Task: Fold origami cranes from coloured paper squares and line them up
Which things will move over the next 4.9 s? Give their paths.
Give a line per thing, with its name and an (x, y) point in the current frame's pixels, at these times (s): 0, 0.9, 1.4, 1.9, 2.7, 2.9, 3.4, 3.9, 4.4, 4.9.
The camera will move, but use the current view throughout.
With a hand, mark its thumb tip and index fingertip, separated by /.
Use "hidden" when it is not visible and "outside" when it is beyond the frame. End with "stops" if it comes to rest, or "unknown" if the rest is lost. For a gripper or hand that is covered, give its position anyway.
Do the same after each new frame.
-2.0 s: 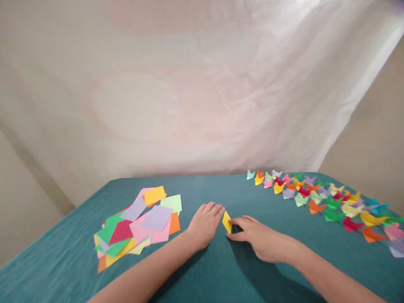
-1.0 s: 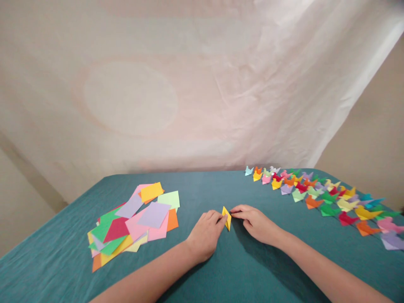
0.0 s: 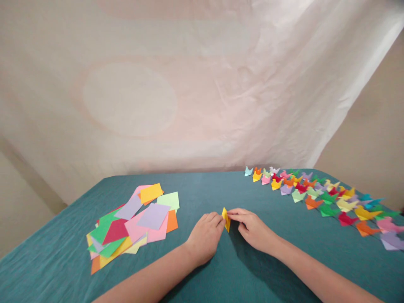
left hand: (221, 232)/(228, 223) (211, 229)/(224, 228) (221, 229)/(227, 219) (222, 229)/(226, 217) (225, 231)/(229, 217) (225, 229)/(228, 214) (223, 224)/(226, 211) (222, 212)/(222, 206) (226, 220)/(220, 216) (224, 221)/(220, 208)
right hand: (243, 226)/(223, 218) (234, 227)/(220, 219) (235, 226)/(220, 220) (241, 233)/(222, 226) (251, 236)/(226, 234) (251, 238)/(226, 236) (253, 238)/(226, 234) (248, 234)/(226, 235) (240, 221)/(229, 219) (232, 220)/(228, 211)

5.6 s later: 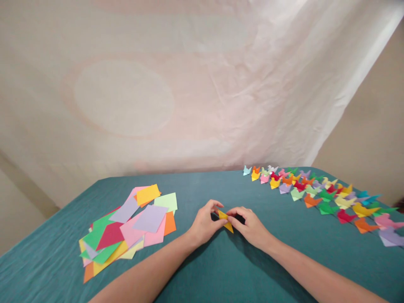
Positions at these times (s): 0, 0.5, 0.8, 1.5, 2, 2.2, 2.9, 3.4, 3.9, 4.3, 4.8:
yellow folded origami paper: (226, 221) (227, 215) (226, 212) (225, 211) (230, 217) (230, 217) (232, 213) (234, 217) (233, 224) (228, 217) (229, 219)
left hand: (226, 221)/(223, 208) (227, 213)/(225, 219) (226, 212)/(226, 218) (226, 212)/(221, 220) (231, 219)/(225, 224) (231, 221)/(227, 228) (240, 228)/(237, 236) (231, 216)/(240, 224) (234, 219)/(237, 217) (231, 215)/(228, 217) (234, 217)/(230, 220)
right hand: (230, 219)/(227, 218) (231, 216)/(231, 221) (226, 221)/(231, 231) (227, 222)/(233, 233) (232, 214)/(232, 221) (232, 214)/(232, 220) (235, 211)/(234, 214) (237, 212)/(235, 217) (235, 216)/(230, 220) (238, 209)/(233, 208) (237, 211)/(231, 210)

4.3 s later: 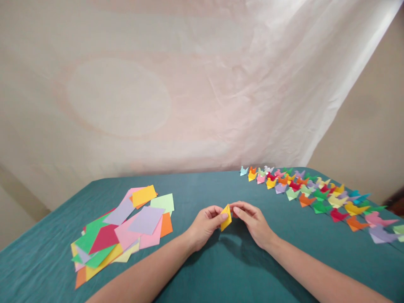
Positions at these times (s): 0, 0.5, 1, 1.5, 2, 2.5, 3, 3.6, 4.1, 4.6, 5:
right hand: (235, 210)/(230, 208) (234, 211)/(228, 210) (233, 212)/(230, 205) (233, 216)/(228, 212) (232, 216)/(231, 210) (232, 216)/(231, 218) stops

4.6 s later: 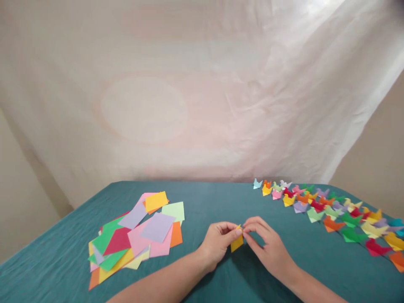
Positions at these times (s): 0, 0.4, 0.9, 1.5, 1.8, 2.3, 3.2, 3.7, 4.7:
yellow folded origami paper: (237, 240) (238, 242) (238, 240) (241, 236) (243, 236) (244, 235) stops

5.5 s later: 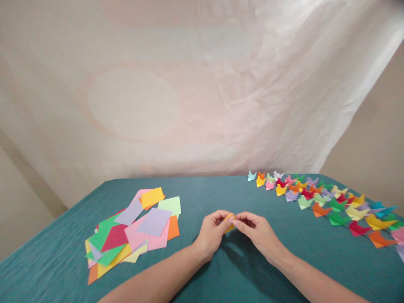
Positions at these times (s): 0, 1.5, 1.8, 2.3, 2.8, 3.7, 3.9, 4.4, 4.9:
left hand: (235, 219)/(236, 220) (233, 215)/(237, 221) (238, 222)/(237, 223) (238, 222)/(236, 226) (236, 220)/(234, 225) (232, 221)/(228, 213) (230, 222)/(229, 215) (227, 228)/(238, 225) (228, 231)/(237, 226)
right hand: (235, 221)/(232, 222) (238, 221)/(236, 227) (240, 218)/(238, 224) (240, 217)/(239, 223) (244, 211)/(237, 219) (237, 220)/(238, 227) (238, 220)/(238, 226) (237, 221)/(238, 225) (237, 222)/(240, 222)

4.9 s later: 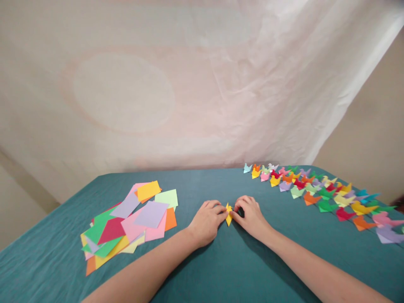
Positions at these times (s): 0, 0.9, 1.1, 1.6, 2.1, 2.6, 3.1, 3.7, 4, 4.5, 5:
left hand: (223, 221)/(232, 216) (221, 221)/(232, 217) (221, 222)/(231, 216) (226, 222)/(227, 220) (226, 220)/(225, 219) (227, 215)/(227, 217) (227, 215)/(226, 213) (230, 225)/(232, 218) stops
right hand: (233, 212)/(235, 212) (237, 230)/(226, 227) (240, 234)/(228, 233) (236, 222)/(230, 222) (235, 218)/(232, 222) (233, 214)/(232, 217) (233, 214)/(234, 216) (233, 214)/(234, 216) (232, 214)/(234, 215) (239, 222)/(228, 218) (240, 220)/(228, 220)

